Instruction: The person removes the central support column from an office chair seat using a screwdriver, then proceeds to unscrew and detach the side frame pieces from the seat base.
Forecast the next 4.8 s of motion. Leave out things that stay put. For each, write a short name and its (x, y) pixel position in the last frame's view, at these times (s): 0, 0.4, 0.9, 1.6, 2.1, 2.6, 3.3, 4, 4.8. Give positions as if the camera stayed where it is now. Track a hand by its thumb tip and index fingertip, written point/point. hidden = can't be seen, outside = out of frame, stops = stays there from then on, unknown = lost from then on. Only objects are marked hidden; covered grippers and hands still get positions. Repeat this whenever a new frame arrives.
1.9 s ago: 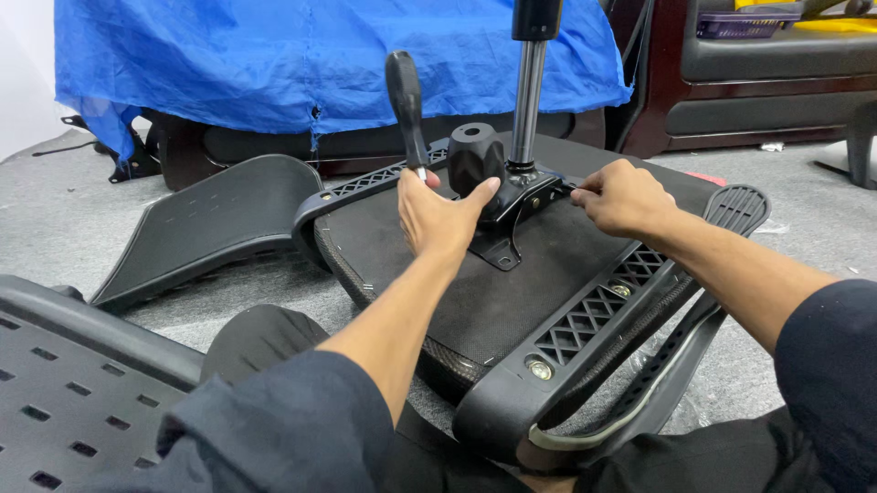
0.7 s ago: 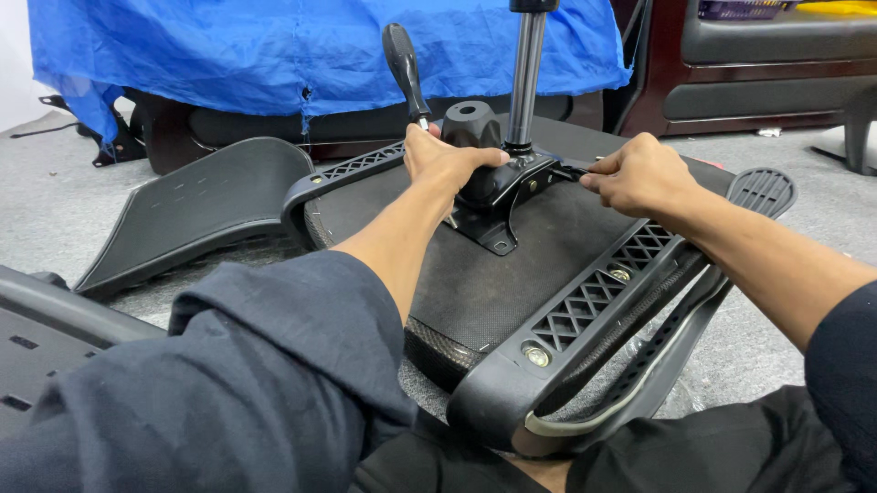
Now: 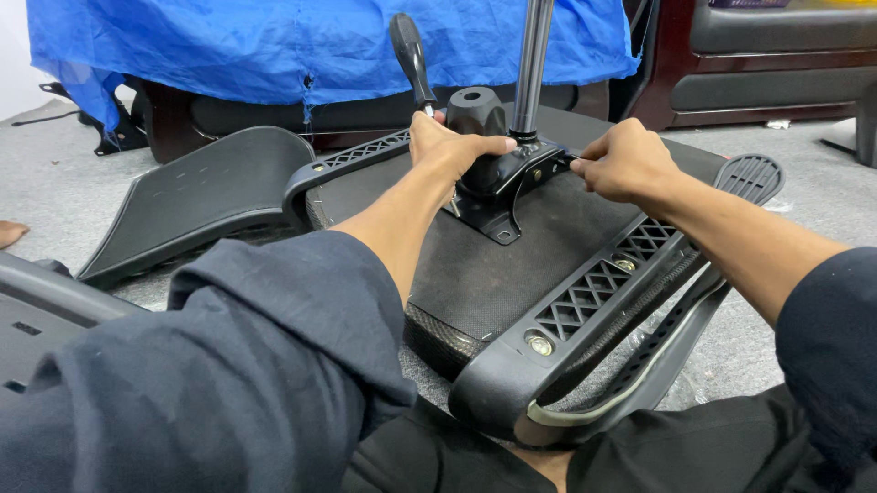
black-handled screwdriver: (423, 90) (408, 100) (416, 104) (416, 111) (419, 109) (433, 111) (429, 133) (431, 122) (502, 145)
chair support column with black mounting mechanism: (518, 153) (515, 149) (521, 157) (524, 162) (526, 163) (541, 174) (543, 193) (552, 190) (639, 220)
left hand: (509, 144)/(437, 118) (499, 138)/(437, 116) (503, 147)/(444, 121) (506, 145)/(448, 124) (513, 147)/(445, 122) (528, 155)/(468, 126) (531, 181)/(466, 148) (539, 167)/(466, 135) (636, 204)/(549, 163)
right hand: (577, 167)/(582, 166) (570, 151)/(583, 148) (579, 160)/(590, 158) (576, 168)/(591, 184) (544, 172)/(578, 154) (535, 99)/(556, 85) (541, 119)/(567, 99) (541, 117)/(577, 90) (634, 104)/(654, 74)

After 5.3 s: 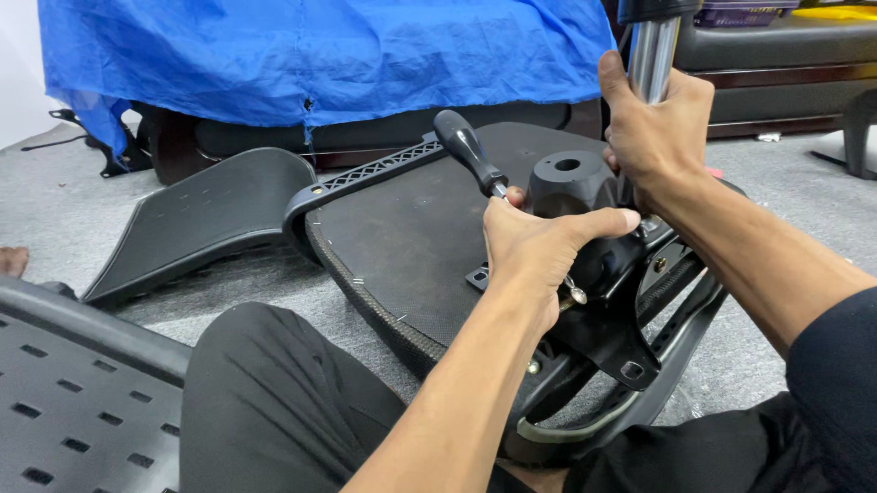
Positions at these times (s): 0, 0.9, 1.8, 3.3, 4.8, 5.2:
black-handled screwdriver: (488, 175) (511, 234) (507, 223) (480, 151) (512, 171) (536, 189)
chair support column with black mounting mechanism: (628, 240) (634, 244) (645, 227) (682, 294) (689, 347) (685, 356)
black chair seat with armrests: (486, 226) (486, 226) (485, 203) (504, 166) (530, 194) (520, 204)
left hand: (632, 212)/(541, 188) (635, 392)/(522, 278) (525, 325)/(513, 273) (528, 260)/(486, 195) (543, 224)/(514, 174) (551, 226)/(529, 193)
right hand: (603, 52)/(626, 110) (597, 65)/(621, 118) (616, 45)/(638, 105) (661, 121)/(677, 175) (706, 221)/(698, 252) (697, 231)/(683, 285)

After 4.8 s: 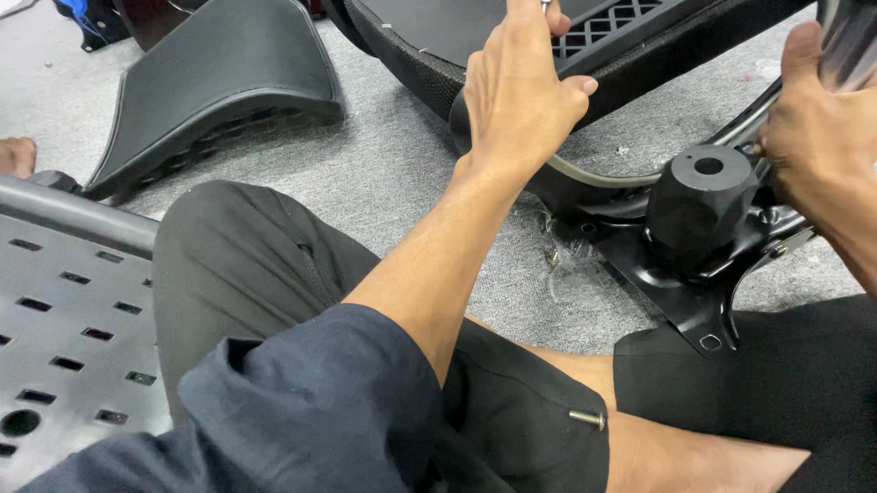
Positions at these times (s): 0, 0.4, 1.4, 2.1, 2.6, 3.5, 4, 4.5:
black-handled screwdriver: (545, 4) (579, 27) (670, 89) (643, 114) (644, 106) (666, 106) (664, 120) (601, 111)
chair support column with black mounting mechanism: (761, 219) (755, 230) (726, 235) (698, 219) (689, 188) (702, 176) (706, 192) (721, 194)
black chair seat with armrests: (575, 21) (561, 39) (520, 39) stops
left hand: (586, 79)/(548, 8) (598, 81)/(569, 36) (710, 165)/(662, 132) (685, 207)/(632, 160) (681, 195)/(640, 148) (690, 199)/(660, 154) (720, 218)/(662, 168) (616, 177)/(592, 161)
right hand: (808, 50)/(788, 99) (793, 66)/(761, 146) (740, 78)/(749, 133) (693, 73)/(705, 123) (686, 63)/(701, 107) (720, 51)/(719, 88) (710, 92)/(713, 119) (629, 176)/(663, 131)

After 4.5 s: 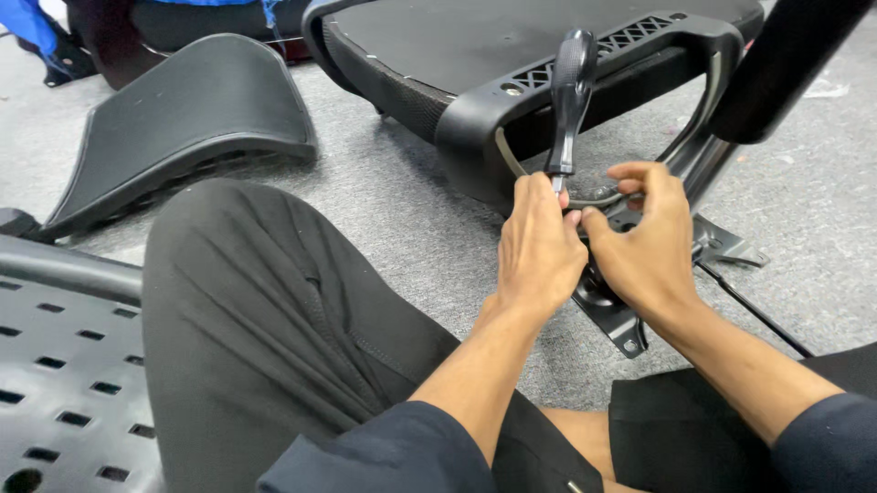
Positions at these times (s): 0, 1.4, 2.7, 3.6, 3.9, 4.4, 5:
black-handled screwdriver: (562, 153) (628, 195) (639, 159) (644, 142) (627, 170) (640, 182) (684, 220)
chair support column with black mounting mechanism: (671, 233) (718, 250) (750, 224) (756, 254) stops
black chair seat with armrests: (507, 41) (507, 41) (507, 41) (494, 58) (502, 50) (474, 77) (467, 81)
left hand: (578, 215)/(555, 200) (645, 261)/(616, 237) (654, 228)/(623, 207) (531, 167)/(476, 83) (514, 176)/(473, 131) (549, 219)/(501, 199) (599, 218)/(538, 210)
right hand: (590, 213)/(618, 173) (640, 270)/(632, 236) (664, 246)/(691, 187) (624, 108)/(634, 114) (597, 90)/(600, 125) (605, 121)/(607, 155) (643, 137)/(618, 188)

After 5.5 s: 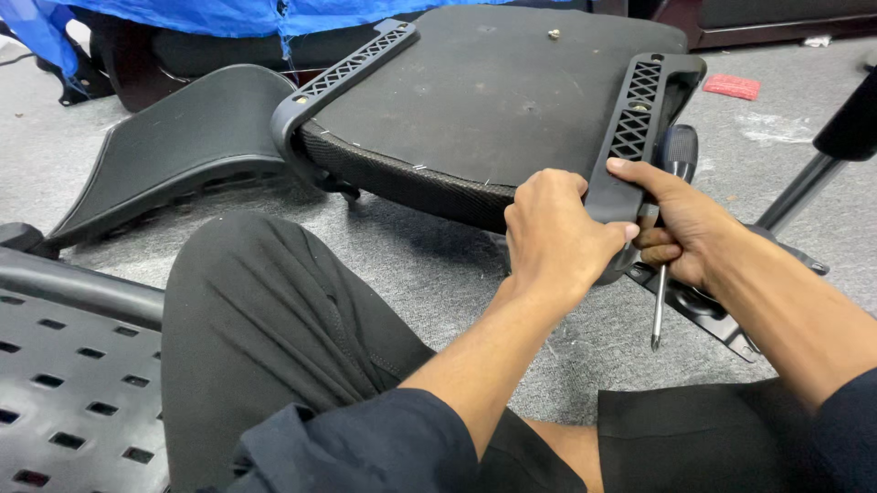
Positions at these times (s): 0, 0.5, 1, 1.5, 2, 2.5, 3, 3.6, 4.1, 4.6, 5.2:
black-handled screwdriver: (670, 230) (663, 231) (658, 257) (661, 299) (669, 295) (600, 151) (531, 143) (526, 152) (512, 149) (502, 141) (492, 135)
black chair seat with armrests: (486, 99) (484, 99) (474, 112) (482, 129) (470, 129) (480, 140) (484, 128) stops
short metal screw: (554, 34) (554, 34) (554, 34) (554, 34) (554, 34) (554, 34) (554, 34) hidden hidden (651, 329) hidden
left hand: (634, 229)/(593, 220) (385, 134)/(375, 174) (467, 166)/(413, 144) (548, 174)/(496, 129) (560, 174)/(507, 132) (547, 117)/(537, 141) (534, 163)/(529, 134) (531, 171)/(508, 114) (517, 160)/(491, 110) (506, 157)/(478, 108) (502, 154)/(467, 104)
right hand: (616, 162)/(631, 195) (616, 165)/(635, 198) (604, 204)/(632, 230) (599, 253)/(632, 280) (590, 264)/(633, 294) (594, 106)/(592, 119) (582, 101)/(573, 89) (550, 87)/(557, 45) (576, 122)/(560, 116) (642, 386)/(619, 386) (607, 361)/(599, 357)

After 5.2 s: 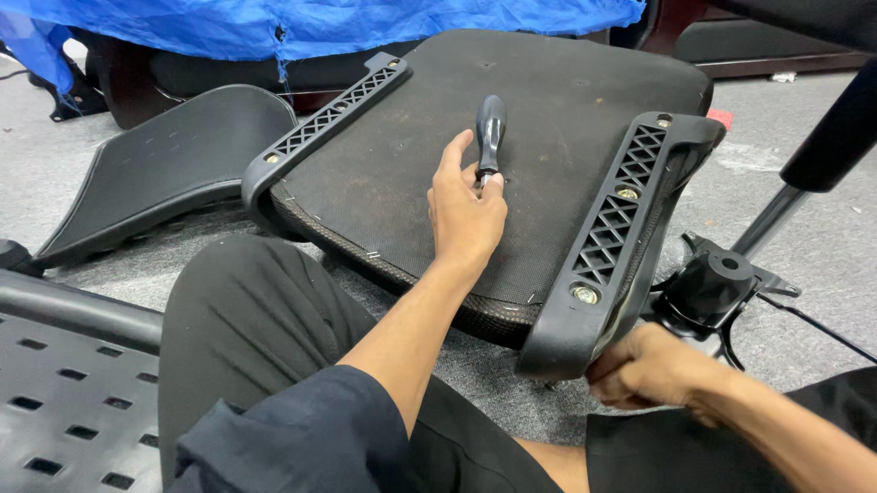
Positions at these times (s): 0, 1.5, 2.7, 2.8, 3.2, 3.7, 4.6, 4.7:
black-handled screwdriver: (488, 162) (676, 234) (671, 231) (673, 231) (732, 163) (759, 155) (739, 137) (739, 137)
black chair seat with armrests: (480, 162) (469, 157) (451, 151) stops
left hand: (497, 181)/(464, 132) (395, 212)/(386, 243) (610, 192)/(560, 138) (628, 202)/(588, 169) (627, 258)/(597, 176) (647, 333)/(607, 178) stops
right hand: (599, 386)/(590, 382) (626, 188)/(636, 203) (626, 177)/(635, 196) (623, 175)/(638, 194) (686, 88)/(692, 113) (763, 53)/(738, 104) (784, 4)/(792, 96) (783, 3)/(789, 95)

